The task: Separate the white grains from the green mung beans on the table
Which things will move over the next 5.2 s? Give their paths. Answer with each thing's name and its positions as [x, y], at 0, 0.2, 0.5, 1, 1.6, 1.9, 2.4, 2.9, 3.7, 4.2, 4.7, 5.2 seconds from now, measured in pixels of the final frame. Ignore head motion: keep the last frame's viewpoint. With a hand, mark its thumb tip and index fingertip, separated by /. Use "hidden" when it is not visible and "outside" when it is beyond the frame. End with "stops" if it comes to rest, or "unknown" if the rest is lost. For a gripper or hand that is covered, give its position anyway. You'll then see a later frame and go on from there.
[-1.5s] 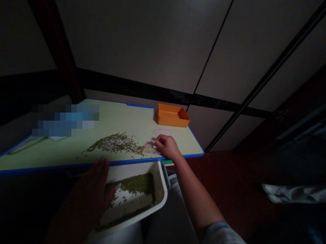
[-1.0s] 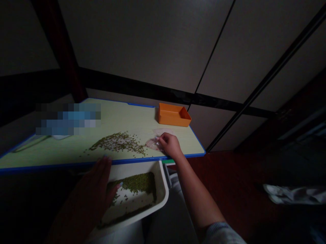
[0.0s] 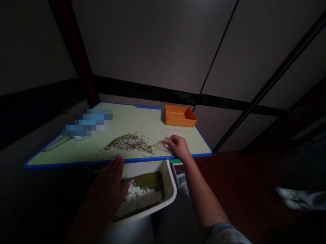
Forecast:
translucent pink plastic scraper: [161, 146] [162, 146] [159, 146] [158, 149] [158, 151] [158, 151] [160, 147] [159, 147] [158, 149] [157, 149] [156, 149] [154, 150]
right hand: [166, 140]/[169, 144] [165, 141]/[168, 144] [163, 141]/[165, 143] [161, 144]/[163, 146] [160, 146]/[163, 148] [160, 146]/[162, 149] [163, 142]/[166, 145] [161, 141]/[163, 145] [161, 143]/[164, 146] [159, 143]/[163, 147] [158, 144]/[161, 147] [156, 145]/[160, 148]

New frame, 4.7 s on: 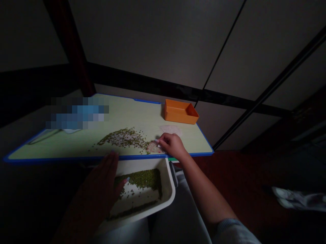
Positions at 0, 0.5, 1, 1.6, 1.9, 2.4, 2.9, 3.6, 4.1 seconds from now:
translucent pink plastic scraper: [154, 146] [152, 148] [153, 147] [154, 146] [152, 146] [152, 147] [147, 145] [149, 147] [147, 147]
right hand: [157, 141]/[160, 144] [154, 142]/[158, 145] [155, 142]/[158, 145] [156, 140]/[160, 144] [155, 141]/[159, 144] [155, 141]/[159, 144] [151, 140]/[154, 143] stops

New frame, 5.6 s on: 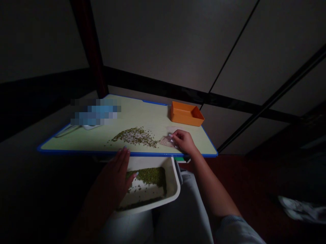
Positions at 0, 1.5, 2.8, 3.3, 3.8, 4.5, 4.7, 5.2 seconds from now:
translucent pink plastic scraper: [167, 141] [161, 145] [171, 136] [165, 139] [171, 143] [169, 146] [170, 143] [166, 143]
right hand: [170, 136]/[172, 139] [164, 139]/[167, 143] [174, 132]/[176, 136] [170, 133]/[173, 137] [175, 138]/[177, 142] [173, 138]/[176, 143] [173, 139]/[175, 142] [170, 138]/[172, 140]

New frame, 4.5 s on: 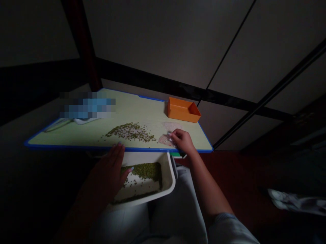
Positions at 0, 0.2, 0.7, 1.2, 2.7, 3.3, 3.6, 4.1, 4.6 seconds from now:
translucent pink plastic scraper: [165, 140] [166, 137] [162, 137] [161, 136] [159, 135] stops
right hand: [169, 132]/[172, 137] [169, 133]/[171, 137] [166, 132]/[168, 135] [165, 132]/[167, 135] [163, 131]/[166, 133] [163, 131]/[165, 133] stops

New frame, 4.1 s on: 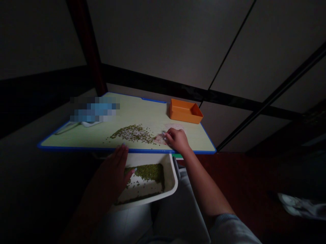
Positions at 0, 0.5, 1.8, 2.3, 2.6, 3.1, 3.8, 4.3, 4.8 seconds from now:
translucent pink plastic scraper: [161, 138] [159, 139] [156, 144] [158, 143] [164, 140] [166, 138] [171, 136] [171, 131] [158, 135]
right hand: [165, 134]/[167, 136] [163, 135]/[165, 137] [158, 138]/[161, 141] [161, 138]/[164, 141] [168, 135]/[172, 139] [171, 133]/[172, 136] [176, 131]/[178, 135] [176, 128]/[178, 131] [162, 130]/[165, 132]

